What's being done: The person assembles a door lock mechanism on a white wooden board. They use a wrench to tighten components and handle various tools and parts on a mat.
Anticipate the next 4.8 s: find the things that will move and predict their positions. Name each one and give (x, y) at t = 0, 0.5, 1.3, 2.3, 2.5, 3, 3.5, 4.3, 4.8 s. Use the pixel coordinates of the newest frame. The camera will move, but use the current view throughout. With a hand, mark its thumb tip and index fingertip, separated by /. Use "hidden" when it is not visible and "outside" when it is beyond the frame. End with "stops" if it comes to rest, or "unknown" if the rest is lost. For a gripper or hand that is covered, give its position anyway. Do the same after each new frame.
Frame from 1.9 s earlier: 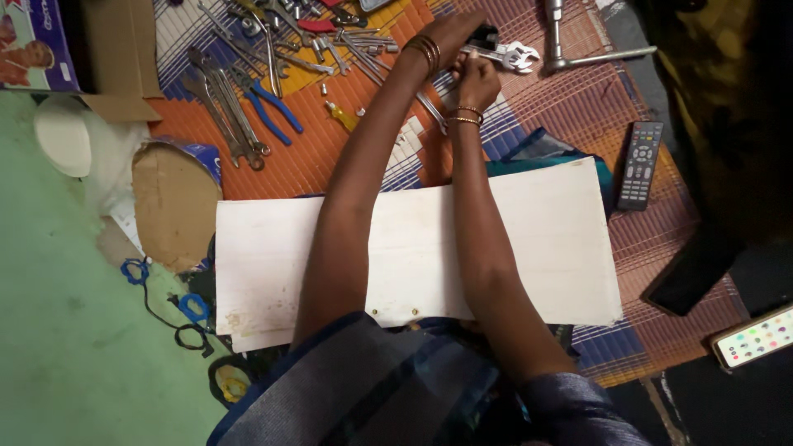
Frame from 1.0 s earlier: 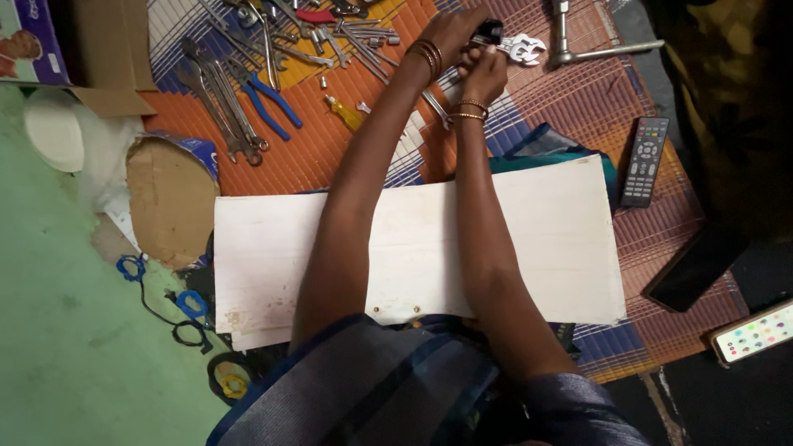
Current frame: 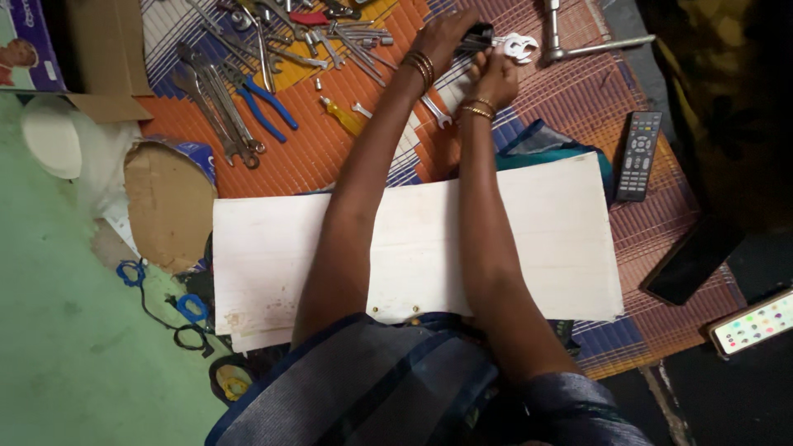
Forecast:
black holder with set of silver wrenches: (478, 40) (476, 36) (477, 35) (473, 37) (473, 37) (473, 34) (484, 32) (479, 35) (484, 20)
left hand: (450, 34)/(473, 13) (450, 33)/(469, 12) (442, 37)/(472, 9) (450, 44)/(448, 29) (450, 46)/(448, 33) (461, 48)/(454, 6) (481, 37)/(486, 13) (482, 20)/(489, 5) (417, 128)/(420, 113)
right hand: (500, 47)/(492, 52) (480, 59)/(494, 46) (470, 64)/(497, 38) (479, 70)/(501, 45) (480, 69)/(501, 43) (480, 67)/(497, 44) (483, 63)/(499, 48) (485, 58)/(501, 44) (492, 46)/(506, 31)

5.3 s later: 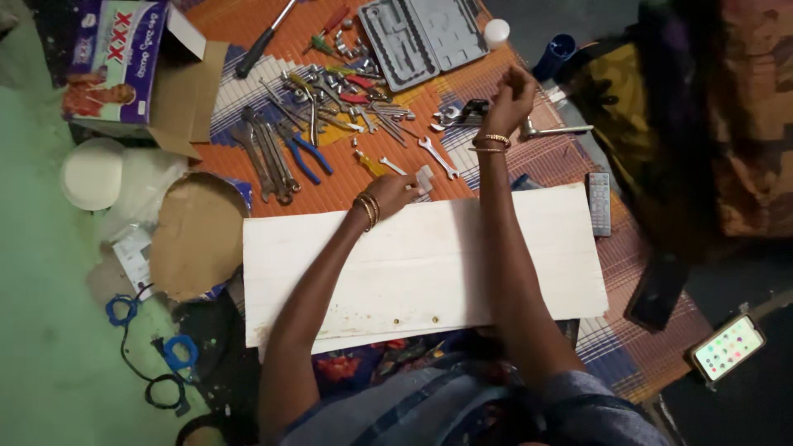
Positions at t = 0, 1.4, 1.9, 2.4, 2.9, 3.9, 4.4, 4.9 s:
left hand: (420, 190)/(414, 190) (457, 233)/(460, 212) outside outside outside (504, 221)/(512, 212) (402, 175)/(399, 170) (384, 181)/(383, 178)
right hand: (501, 87)/(509, 71) (443, 181)/(443, 175) (438, 175)/(437, 165) (438, 176)/(438, 164) (441, 173)/(440, 160) (442, 172)/(442, 159) (429, 179)/(440, 170) (433, 177)/(434, 169)

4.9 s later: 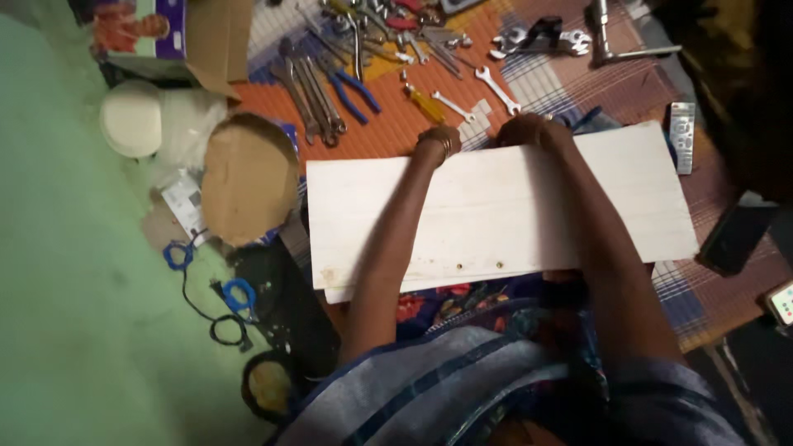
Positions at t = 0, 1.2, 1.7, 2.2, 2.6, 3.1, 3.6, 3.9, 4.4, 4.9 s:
black holder with set of silver wrenches: (543, 37) (543, 37) (543, 37) (543, 37) (543, 37) (543, 37) (532, 98) (533, 102) stops
medium silver open-ended wrench: (498, 90) (488, 115) (515, 109) (545, 98) (542, 92) (537, 105) (539, 107) (537, 105) (533, 109) (535, 115)
left hand: (445, 147)/(444, 145) (451, 166)/(454, 160) (453, 171)/(455, 160) (453, 173)/(456, 164) (471, 162)/(472, 152) (546, 72)/(547, 47) (515, 90)/(516, 89) (513, 98)/(510, 100) (520, 103)/(517, 103) (525, 118)/(515, 104)
right hand: (506, 137)/(504, 129) (491, 133)/(494, 131) (499, 119)/(505, 115) (532, 94)/(530, 104) (530, 94)/(526, 96) (523, 111)/(539, 108) (520, 116)/(536, 114) (517, 117)/(535, 113) (514, 119)/(531, 117) (522, 128)/(527, 123)

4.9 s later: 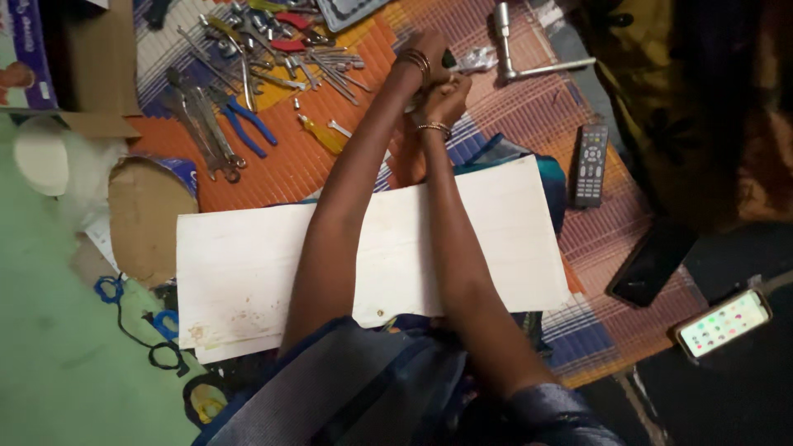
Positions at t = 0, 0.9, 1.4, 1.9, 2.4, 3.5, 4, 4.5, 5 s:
black holder with set of silver wrenches: (447, 67) (444, 73) (445, 72) (444, 76) (447, 72) (435, 68) (437, 91) stops
left hand: (448, 75)/(437, 56) (434, 79)/(435, 50) (435, 70)/(435, 60) (439, 63)/(438, 65) (444, 70)/(446, 60) (385, 70)/(382, 64) (268, 121)/(245, 111) (264, 116)/(242, 102) (270, 113)/(255, 99)
right hand: (449, 84)/(455, 77) (444, 89)/(455, 80) (433, 87)/(450, 79) (436, 81)/(446, 78) (448, 86)/(437, 83) (443, 78)/(454, 66) (418, 84)/(423, 62) (382, 136)/(375, 127) (369, 158)/(366, 151)

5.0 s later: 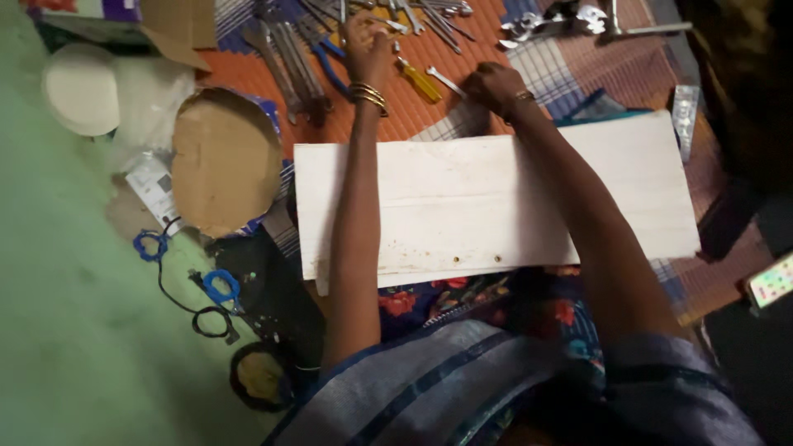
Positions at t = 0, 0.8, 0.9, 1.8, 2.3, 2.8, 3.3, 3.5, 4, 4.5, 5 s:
small silver open-ended wrench: (447, 83) (447, 83) (447, 83) (458, 74) (475, 61) (473, 59) (459, 60) (456, 59) (448, 63) (447, 66) (444, 83)
left hand: (379, 31)/(366, 14) (335, 48)/(326, 45) (335, 48)/(327, 47) (353, 43)/(348, 39) (429, 58)/(427, 47) (446, 77)/(441, 85) (428, 71)/(432, 76) (425, 63)/(428, 63) (418, 66)/(418, 71) (421, 64)/(414, 70) (412, 79)/(407, 80)
right hand: (471, 93)/(467, 87) (464, 93)/(466, 89) (464, 93)/(463, 87) (478, 81)/(480, 79) (492, 48)/(493, 57) (492, 39)/(490, 48) (478, 51)/(478, 38) (478, 54)/(477, 45) (474, 51)/(473, 59) (469, 62)/(470, 72) (468, 87)/(469, 78)

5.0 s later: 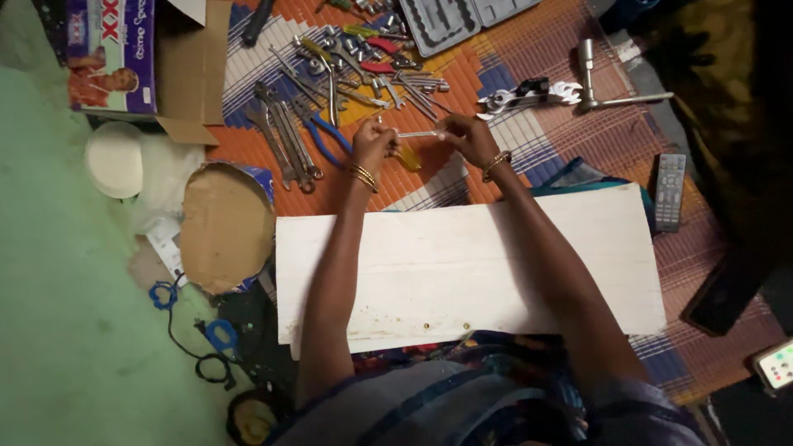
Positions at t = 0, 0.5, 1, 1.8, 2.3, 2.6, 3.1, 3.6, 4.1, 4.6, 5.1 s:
black holder with set of silver wrenches: (532, 93) (532, 93) (532, 93) (532, 93) (524, 99) (523, 102) stops
small silver open-ended wrench: (419, 134) (436, 143) (535, 99) (520, 108) (524, 104) (522, 108) (522, 109) (527, 107) (529, 108) (525, 108) (522, 110)
left hand: (394, 130)/(389, 131) (412, 147)/(408, 144) (474, 137)/(470, 129) (510, 114)/(509, 94) (511, 109)/(507, 92) (511, 113)/(505, 95) (513, 116)/(509, 96) (514, 110)/(505, 105) (516, 114)/(510, 101) (515, 112)/(508, 103) (498, 113)/(509, 94)
right hand: (440, 136)/(441, 128) (457, 136)/(455, 126) (562, 101)/(562, 91) (542, 108)/(550, 102) (549, 101)/(552, 93) (548, 103)/(548, 93) (541, 115)/(543, 91) (546, 110)/(550, 98) (545, 110)/(547, 89) (535, 115)/(540, 100) (539, 114)/(539, 98)

